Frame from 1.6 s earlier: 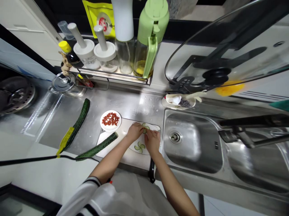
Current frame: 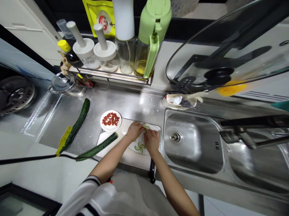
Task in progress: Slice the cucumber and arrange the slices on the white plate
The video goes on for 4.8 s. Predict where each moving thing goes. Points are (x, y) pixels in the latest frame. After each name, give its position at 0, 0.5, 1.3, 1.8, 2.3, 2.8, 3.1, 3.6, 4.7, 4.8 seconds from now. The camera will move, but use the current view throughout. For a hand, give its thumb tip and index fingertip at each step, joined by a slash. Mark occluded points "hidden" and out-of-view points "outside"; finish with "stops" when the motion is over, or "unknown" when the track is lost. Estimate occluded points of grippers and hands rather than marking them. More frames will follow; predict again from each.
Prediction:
left hand: (143, 128)/(143, 128) (142, 133)/(144, 132) (147, 145)/(147, 145) (147, 145)/(148, 144) (150, 146)/(152, 145) (150, 146)/(153, 143) (150, 146)/(153, 143) (144, 142)/(148, 140) (109, 126)/(109, 125) (108, 125)/(109, 125)
right hand: (146, 134)/(145, 129) (148, 135)/(146, 130) (151, 146)/(149, 145) (155, 145)/(154, 145) (154, 141)/(154, 142) (153, 141)/(153, 141) (153, 141)/(153, 140) (155, 142)/(153, 140) (144, 146)/(142, 144) (144, 146)/(142, 145)

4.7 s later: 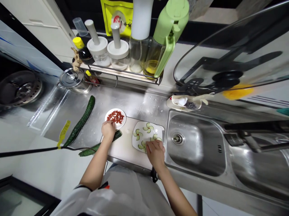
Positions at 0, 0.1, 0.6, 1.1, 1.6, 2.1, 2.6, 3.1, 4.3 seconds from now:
left hand: (113, 123)/(113, 123) (113, 123)/(113, 123) (131, 137)/(132, 137) (143, 147)/(142, 149) (143, 147)/(142, 148) (142, 147)/(141, 148) (139, 145)/(139, 147) (132, 144)/(131, 137) (129, 141)/(130, 136)
right hand: (148, 144)/(146, 143) (148, 145)/(146, 143) (148, 146)/(147, 144) (148, 150)/(146, 148) (147, 150)/(144, 147) (147, 150)/(145, 147) (149, 150)/(147, 147) (162, 150)/(162, 144) (158, 145)/(156, 142)

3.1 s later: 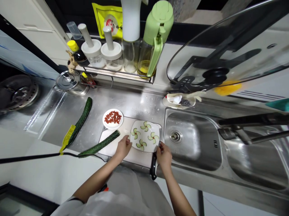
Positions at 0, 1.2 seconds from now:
right hand: (159, 147)/(160, 142) (155, 142)/(154, 140)

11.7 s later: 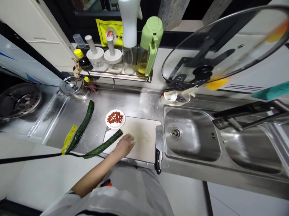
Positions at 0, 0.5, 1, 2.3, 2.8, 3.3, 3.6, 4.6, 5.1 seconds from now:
empty white plate: hidden hidden (212, 189) (145, 109) stops
cucumber with a cut end: (104, 146) (104, 146) (104, 146) (104, 146) (104, 146) (104, 146) (105, 146) (125, 144) (126, 142)
black-handled kitchen knife: (158, 148) (158, 148) (158, 148) (158, 148) (158, 148) (158, 148) (158, 148) (150, 143) (149, 141)
left hand: (133, 144)/(134, 140) (132, 144)/(134, 140) (130, 145)/(132, 140) (130, 145)/(132, 141) (129, 145)/(130, 140) (122, 140)/(123, 136) (120, 138)/(116, 133) (140, 143)/(141, 135) (140, 142)/(142, 135)

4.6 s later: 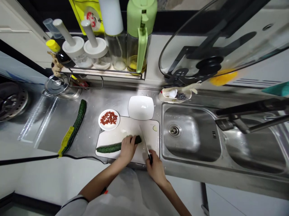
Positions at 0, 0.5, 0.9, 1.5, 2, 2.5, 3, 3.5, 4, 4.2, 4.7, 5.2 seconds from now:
black-handled kitchen knife: (145, 145) (145, 143) (144, 142) (142, 138) (144, 140) (144, 143) (144, 143) (144, 143) (143, 142) (143, 141) (142, 139) (141, 137)
right hand: (150, 159)/(148, 151) (149, 156)/(147, 148) (149, 156)/(146, 149) (147, 150)/(144, 143) (154, 158)/(146, 147) (156, 164)/(146, 152) (157, 164)/(147, 152) (156, 162)/(146, 153) (155, 159)/(146, 152) (154, 158)/(145, 151) (153, 156)/(145, 149) (149, 152)/(143, 146)

